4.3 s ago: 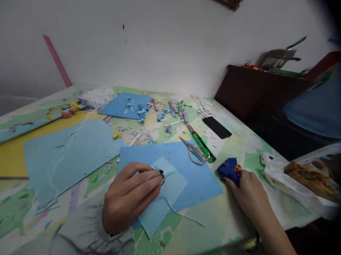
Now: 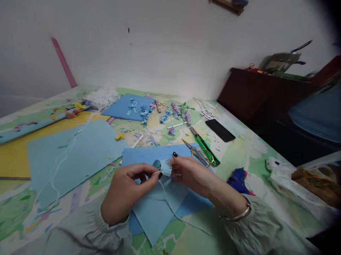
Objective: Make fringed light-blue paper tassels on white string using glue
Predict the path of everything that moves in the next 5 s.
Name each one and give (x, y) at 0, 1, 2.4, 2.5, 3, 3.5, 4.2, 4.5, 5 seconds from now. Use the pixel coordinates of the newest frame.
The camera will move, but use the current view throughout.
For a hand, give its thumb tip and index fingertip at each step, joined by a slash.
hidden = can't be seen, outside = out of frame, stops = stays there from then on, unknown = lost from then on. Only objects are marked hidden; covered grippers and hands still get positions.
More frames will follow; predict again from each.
fringed light-blue paper strip: (165, 167) (171, 158) (171, 161) (171, 161) stops
short white string: (174, 212) (171, 204) stops
right hand: (171, 158)/(167, 167) (168, 160)/(169, 157) (163, 173)/(166, 162) (163, 173)/(166, 162) (164, 174)/(167, 159) (167, 172)/(168, 159) stops

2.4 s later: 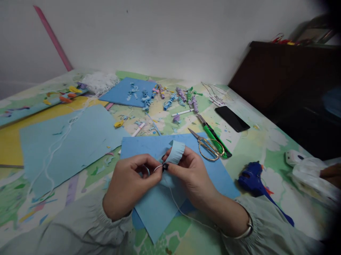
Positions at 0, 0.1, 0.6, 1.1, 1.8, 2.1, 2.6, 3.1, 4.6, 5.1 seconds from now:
left hand: (160, 168)/(161, 172) (160, 168)/(161, 173) (163, 169)/(164, 173) (162, 169)/(162, 174) (166, 168)/(167, 170) (166, 168)/(168, 169) (166, 170)/(168, 173) (166, 168)/(167, 169) (161, 168)/(164, 168) (160, 168)/(164, 171)
right hand: (166, 167)/(170, 154) (165, 167)/(170, 154) (167, 168)/(171, 151) (171, 166)/(173, 150) (171, 168)/(174, 149) (171, 169)/(173, 148) (172, 169)/(174, 149) (173, 168)/(174, 149) (165, 169)/(165, 163) (166, 169)/(165, 163)

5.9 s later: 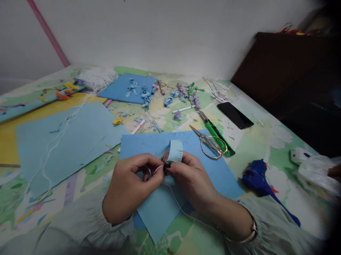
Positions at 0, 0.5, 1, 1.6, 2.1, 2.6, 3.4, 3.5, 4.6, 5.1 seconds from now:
fringed light-blue paper strip: (175, 151) (176, 150) (176, 151) (175, 152) (169, 149) (170, 145) (172, 143) (174, 143) (175, 142) (163, 133)
short white string: (177, 203) (178, 203) (177, 204) (178, 204) (177, 203) (180, 196) (182, 197) (183, 197) (196, 195) (182, 142)
left hand: (160, 168)/(164, 171) (161, 168)/(165, 171) (161, 168)/(166, 171) (162, 168)/(166, 171) (160, 161)/(160, 164) (155, 156)/(152, 164) (169, 155)/(165, 150) (170, 155)/(167, 154) (174, 144)/(169, 151) (168, 140)/(161, 141)
right hand: (168, 168)/(164, 162) (169, 168)/(166, 162) (170, 170)/(167, 163) (173, 170)/(171, 158) (191, 150)/(194, 135) (189, 142)/(187, 141) (177, 159)/(173, 160) (179, 155)/(175, 155) (185, 143)/(183, 153) (207, 130)/(206, 132)

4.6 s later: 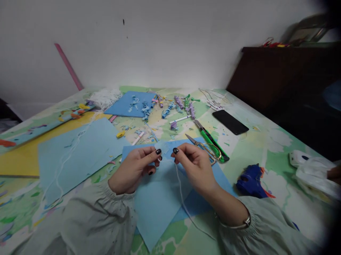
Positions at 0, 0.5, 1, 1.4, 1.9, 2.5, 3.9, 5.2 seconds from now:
fringed light-blue paper strip: (166, 150) (155, 143) (146, 138) (147, 137) (151, 136) (163, 147) (125, 127) (141, 141)
short white string: (182, 197) (170, 150) (164, 149) (163, 147) (170, 165) (169, 177) (133, 167) (142, 174)
gold-handled scissors: (203, 148) (203, 148) (203, 148) (203, 148) (203, 148) (203, 148) (197, 147) (162, 170)
left hand: (165, 152)/(162, 158) (160, 149)/(155, 150) (151, 144)/(143, 145) (150, 142)/(147, 143) (158, 145)/(153, 150) (166, 152)/(161, 158) (130, 130)/(122, 140) (146, 147)/(151, 151)
right hand: (175, 151)/(174, 160) (193, 138)/(193, 140) (228, 123)/(216, 137) (220, 123)/(217, 124) (195, 138)/(192, 139) (166, 159)/(159, 167) (203, 150)/(202, 144) (144, 183)/(163, 179)

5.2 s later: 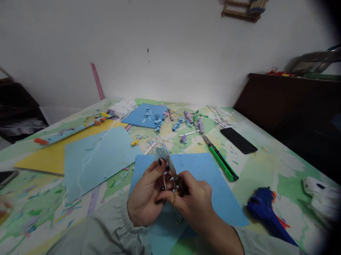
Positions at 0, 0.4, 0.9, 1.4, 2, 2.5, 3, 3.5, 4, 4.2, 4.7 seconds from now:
short white string: (165, 182) (164, 182) (164, 183) (156, 185) (152, 183) (151, 192) (158, 186) stops
gold-handled scissors: (175, 181) (175, 182) (177, 182) (189, 174) (189, 172) (188, 172) stops
left hand: (167, 158)/(167, 162) (168, 157)/(168, 163) (167, 159)/(168, 162) (168, 156)/(163, 162) (166, 158)/(161, 165) (165, 157)/(158, 167) (164, 159)/(158, 168) (166, 158)/(160, 166) stops
right hand: (160, 192)/(176, 190) (161, 190)/(176, 189) (163, 188)/(178, 190) (174, 183)/(190, 181) (179, 179)/(193, 175) (179, 178)/(193, 176) (177, 180)/(190, 176) (175, 186)/(189, 177) (175, 188)/(189, 180) stops

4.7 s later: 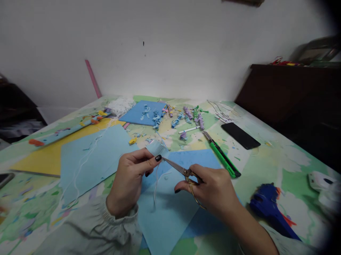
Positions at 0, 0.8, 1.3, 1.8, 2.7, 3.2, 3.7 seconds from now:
fringed light-blue paper strip: (158, 149) (172, 152) (174, 157) (171, 161) (173, 163) (176, 161) (173, 165)
short white string: (155, 188) (169, 190) (173, 193) (167, 199) (160, 205) (165, 204) (148, 192)
gold-handled scissors: (186, 174) (198, 161) (213, 168) stops
left hand: (163, 158)/(158, 165) (170, 162)/(167, 169) (173, 161)/(171, 168) (182, 171)/(173, 178) (182, 177)/(173, 190) (181, 178)/(171, 184) (135, 185)/(132, 187)
right hand: (175, 187)/(190, 179) (201, 167)/(201, 162) (188, 167)/(184, 167) (182, 173)/(177, 176) (186, 173)/(177, 176) (182, 176)/(177, 178) (173, 190)/(170, 192)

